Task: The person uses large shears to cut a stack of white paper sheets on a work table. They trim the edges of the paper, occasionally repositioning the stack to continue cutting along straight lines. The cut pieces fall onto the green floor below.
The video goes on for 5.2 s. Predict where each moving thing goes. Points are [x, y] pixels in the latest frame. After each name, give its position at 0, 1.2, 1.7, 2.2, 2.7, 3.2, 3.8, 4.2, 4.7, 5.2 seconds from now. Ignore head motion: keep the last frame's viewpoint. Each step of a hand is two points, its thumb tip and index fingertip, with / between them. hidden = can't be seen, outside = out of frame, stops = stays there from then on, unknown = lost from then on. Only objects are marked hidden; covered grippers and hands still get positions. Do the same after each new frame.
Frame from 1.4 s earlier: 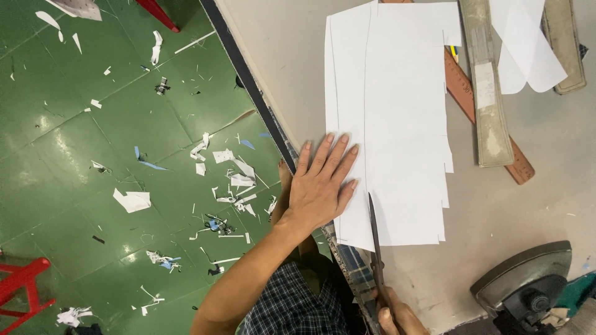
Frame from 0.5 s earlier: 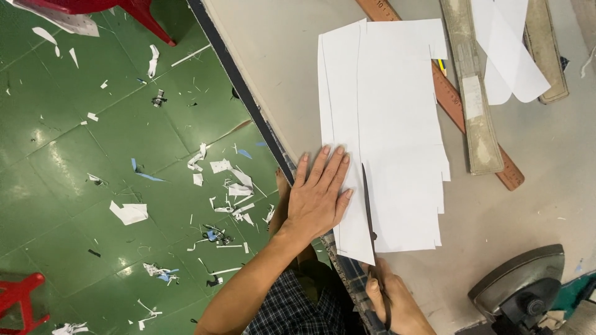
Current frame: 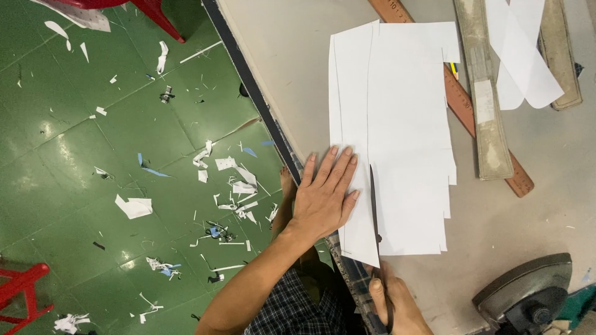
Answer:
large dark metal shears: [378, 241] [377, 242] [379, 234] [383, 284] [382, 277] [383, 276] [381, 276] [380, 276] [381, 257] [379, 250]
white paper sheet with stepped edge: [411, 139] [410, 139] [412, 163] [414, 225] [413, 220] [413, 217] [412, 215] [412, 215] [413, 216] [416, 223]
long curved white paper strip: [350, 143] [349, 143] [348, 164] [358, 228] [358, 225] [358, 224] [358, 223] [357, 222] [357, 227] [358, 230]
left hand: [358, 192]/[356, 156] [358, 191]/[357, 156] [360, 210]/[357, 175] [366, 206]/[367, 168] [367, 206]/[366, 166] [366, 205]/[367, 166] [366, 204]/[366, 166] [365, 204]/[366, 166] [363, 201]/[361, 162] [366, 182]/[369, 144]
right hand: [372, 278]/[360, 265] [370, 274]/[363, 275] [377, 276]/[369, 247] [382, 328]/[371, 302] [382, 322]/[366, 301] [380, 319]/[368, 305] [377, 316]/[369, 305] [375, 316]/[369, 309] [381, 296]/[367, 295] [380, 286]/[364, 271]

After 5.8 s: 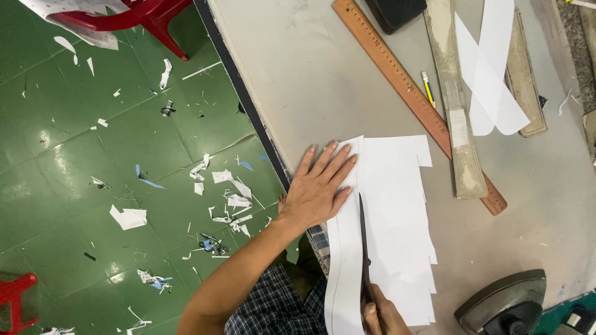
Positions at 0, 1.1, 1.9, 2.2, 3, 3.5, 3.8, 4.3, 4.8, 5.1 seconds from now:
large dark metal shears: [366, 262] [366, 261] [365, 239] [364, 238] [363, 237] [362, 236] [361, 236] [360, 236] [360, 236] [359, 224]
right hand: [366, 300]/[349, 291] [360, 297]/[354, 289] [360, 273]/[351, 257] [359, 272]/[351, 258] [357, 269]/[351, 266] [357, 268]/[349, 269] [353, 267]/[349, 276] [350, 267]/[346, 269] [349, 267]/[344, 260] [350, 256]/[346, 259]

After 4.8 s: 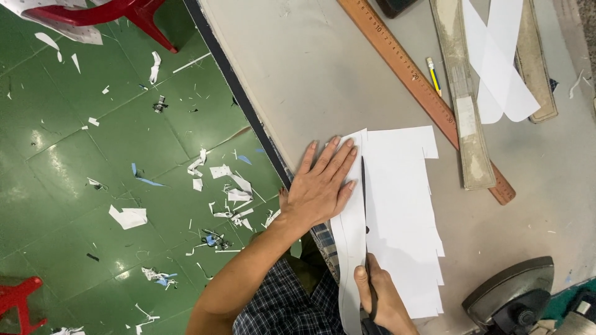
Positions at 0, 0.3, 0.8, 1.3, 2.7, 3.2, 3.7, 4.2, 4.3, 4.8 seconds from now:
large dark metal shears: [366, 232] [365, 220] [365, 211] [365, 211] [369, 214] [470, 283] [486, 244] [439, 183] [448, 175] [442, 185]
white paper sheet with stepped edge: [401, 221] [401, 221] [400, 219] [400, 220] [407, 225] [422, 237] [417, 158] [173, 159] [178, 161] [256, 192]
long curved white paper strip: [348, 228] [349, 227] [348, 227] [349, 228] [347, 230] [347, 191] stops
left hand: [354, 183]/[357, 148] [354, 183]/[354, 147] [353, 182]/[353, 146] [354, 182]/[354, 146] [355, 184]/[353, 147] [450, 269]/[436, 195] [378, 184]/[374, 187] [139, 167]/[142, 156] [160, 170]/[164, 159] [222, 195]/[228, 187]
right hand: [357, 265]/[351, 256] [358, 253]/[353, 255] [357, 244]/[350, 244] [357, 242]/[351, 245] [362, 248]/[355, 250] [437, 303]/[440, 297] [456, 258]/[449, 261] [405, 208]/[436, 214] [412, 211]/[422, 209] [246, 200]/[258, 192]

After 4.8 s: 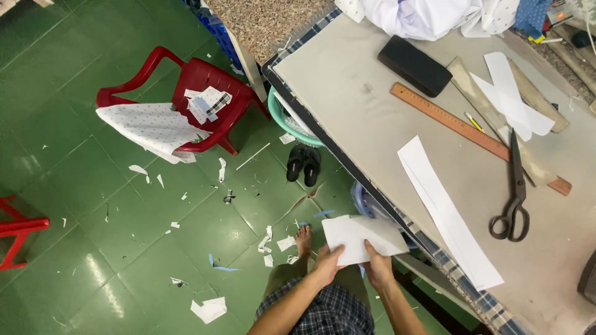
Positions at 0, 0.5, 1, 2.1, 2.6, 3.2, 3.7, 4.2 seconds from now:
large dark metal shears: [517, 191] [517, 191] [517, 191] [527, 189] [551, 186] [540, 188] [516, 236] [433, 300]
white paper sheet with stepped edge: [363, 238] [371, 217] hidden hidden hidden hidden hidden hidden
long curved white paper strip: [444, 214] [444, 214] [444, 214] [445, 220] [476, 170] [428, 166] [417, 161] [418, 160]
left hand: [344, 244]/[343, 239] [301, 257]/[299, 254] [401, 223]/[403, 213] [464, 244]/[470, 224] [505, 153]/[499, 151] [453, 195]/[456, 169] [445, 204]/[448, 177] [466, 233]/[475, 207]
right hand: [367, 241]/[368, 236] [383, 231]/[388, 232] [441, 288]/[443, 278] [521, 213]/[538, 207] [540, 210]/[549, 206] [532, 208]/[545, 205] [502, 265]/[497, 252] [433, 325]/[412, 320]

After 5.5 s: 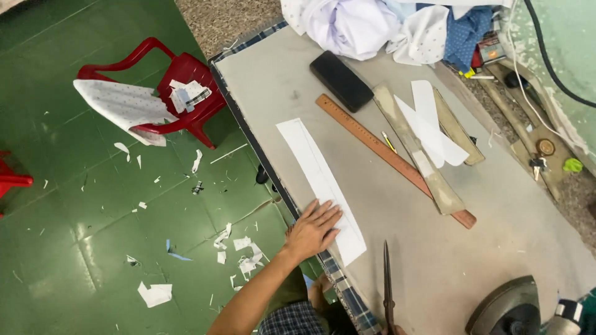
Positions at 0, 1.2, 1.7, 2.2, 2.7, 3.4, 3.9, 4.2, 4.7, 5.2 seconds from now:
large dark metal shears: hidden [397, 322] [374, 300] [375, 298] [373, 296] [374, 298] [374, 298] [375, 298] [373, 294] [363, 271]
left hand: [341, 230]/[344, 214] [337, 238]/[331, 213] stops

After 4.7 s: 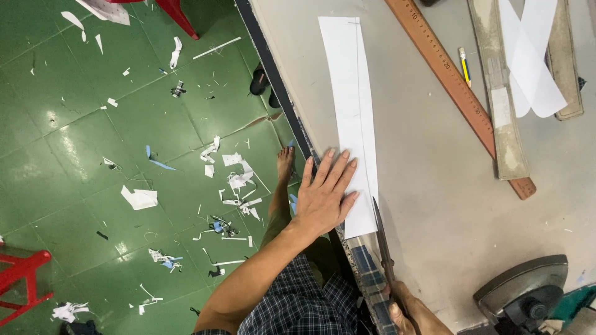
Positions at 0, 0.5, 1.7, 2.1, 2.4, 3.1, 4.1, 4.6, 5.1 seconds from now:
large dark metal shears: [387, 262] [379, 233] [376, 216] [378, 216] [377, 209] [375, 209] [368, 173] [367, 172] [365, 138]
long curved white paper strip: [355, 127] [354, 132] [355, 151] [356, 150] [356, 148] [355, 145] [354, 144] [352, 141] [353, 136]
left hand: [358, 193]/[356, 160] [356, 193]/[355, 160] [347, 169]/[339, 131] [350, 141]/[346, 101] [351, 140]/[347, 100] [350, 137]/[345, 98] [344, 132]/[344, 98] [345, 131]/[343, 98] [342, 117]/[339, 84]
right hand: [388, 299]/[375, 280] [374, 269]/[369, 266] [367, 250]/[368, 229] [373, 254]/[368, 226] [369, 244]/[364, 230] [365, 239]/[361, 230] [361, 204]/[357, 203] [358, 201]/[356, 205] [356, 167]/[354, 180]

